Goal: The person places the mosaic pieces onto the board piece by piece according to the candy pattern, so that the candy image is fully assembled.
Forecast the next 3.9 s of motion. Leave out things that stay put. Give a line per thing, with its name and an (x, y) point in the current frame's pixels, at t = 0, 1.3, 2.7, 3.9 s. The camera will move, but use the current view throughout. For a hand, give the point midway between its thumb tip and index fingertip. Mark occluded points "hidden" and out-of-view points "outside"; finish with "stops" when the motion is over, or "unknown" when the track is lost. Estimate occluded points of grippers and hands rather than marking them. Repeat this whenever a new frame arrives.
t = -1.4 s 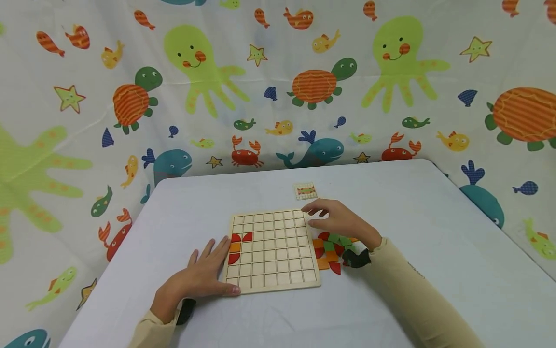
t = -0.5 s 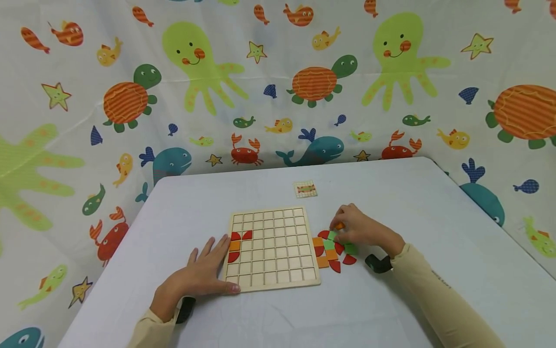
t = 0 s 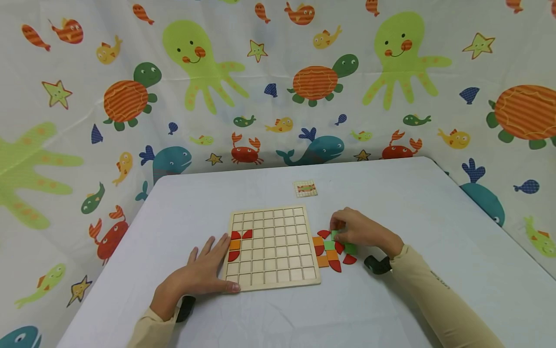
green square tile: (334, 235) (303, 225) (245, 239) (244, 243)
right hand: (328, 237) (300, 222) (241, 236) (241, 241)

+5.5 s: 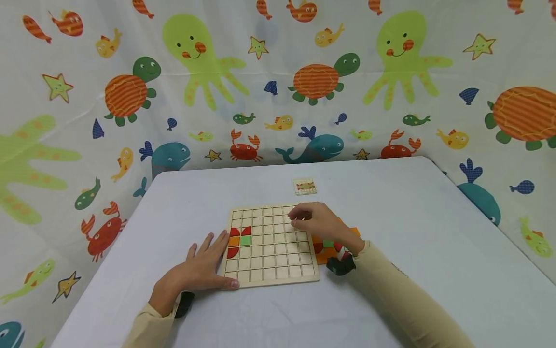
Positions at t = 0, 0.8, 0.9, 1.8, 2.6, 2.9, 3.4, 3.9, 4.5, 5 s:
red quarter-circle tile: (322, 231) (322, 231) (322, 231) (321, 230) (320, 228) (322, 225) (315, 227) (309, 228) (291, 226) (279, 230)
right hand: (285, 221) (318, 225) (319, 227) (313, 236) (312, 234) (313, 232) (315, 227) (303, 225) (286, 227) (275, 230)

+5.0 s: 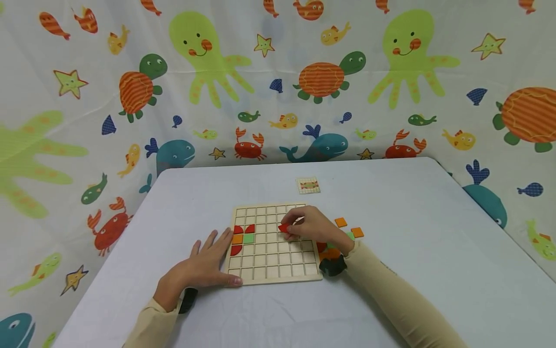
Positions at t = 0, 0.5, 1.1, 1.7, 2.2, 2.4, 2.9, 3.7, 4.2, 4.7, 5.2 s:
red quarter-circle tile: (283, 228) (271, 233) (255, 238) (248, 248) stops
right hand: (279, 228) (268, 232) (251, 237) (244, 247) (245, 248) (246, 247) (248, 245) (276, 227) (304, 212) (327, 214) (335, 223)

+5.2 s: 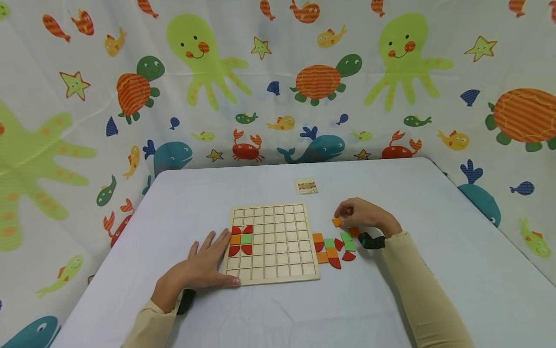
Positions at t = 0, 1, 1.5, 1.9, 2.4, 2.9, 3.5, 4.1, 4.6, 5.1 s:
orange square tile: (337, 221) (333, 216) (324, 208) (314, 206) (294, 209) (275, 213) (266, 222) (260, 227) stops
right hand: (333, 223) (330, 214) (321, 207) (310, 205) (290, 206) (272, 212) (260, 220) (254, 226) stops

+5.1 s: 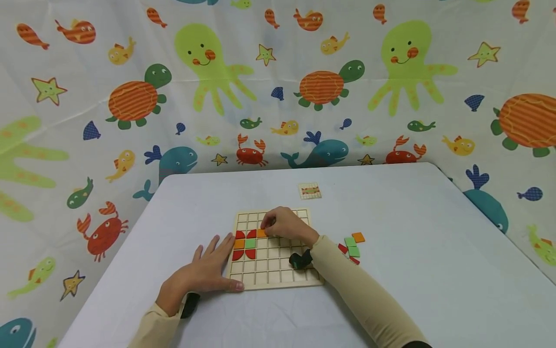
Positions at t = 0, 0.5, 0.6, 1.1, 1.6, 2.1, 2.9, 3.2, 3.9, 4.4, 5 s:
green square tile: (349, 242) (349, 242) (349, 242) (349, 242) (349, 242) (349, 242) (348, 239) (345, 237) (334, 229) (315, 227) (294, 229)
right hand: (258, 232) (261, 225) (264, 223) (287, 221) (308, 225) (330, 229) (343, 240) (340, 237) (331, 226) (313, 224) (290, 225)

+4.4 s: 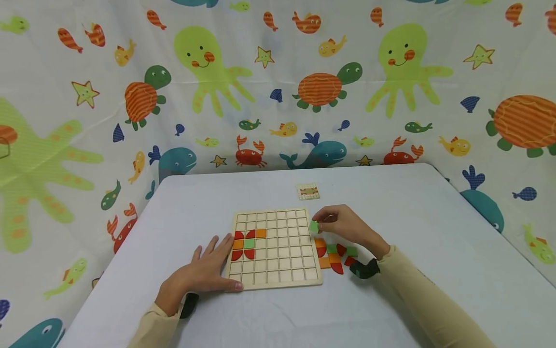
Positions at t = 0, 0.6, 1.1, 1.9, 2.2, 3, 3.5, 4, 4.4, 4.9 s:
green square tile: (314, 227) (293, 229) (278, 231) (266, 236) (262, 241) stops
right hand: (311, 224) (288, 225) (274, 228) (261, 234) (258, 238) (256, 240) (257, 241) (258, 240) (264, 229) (287, 223)

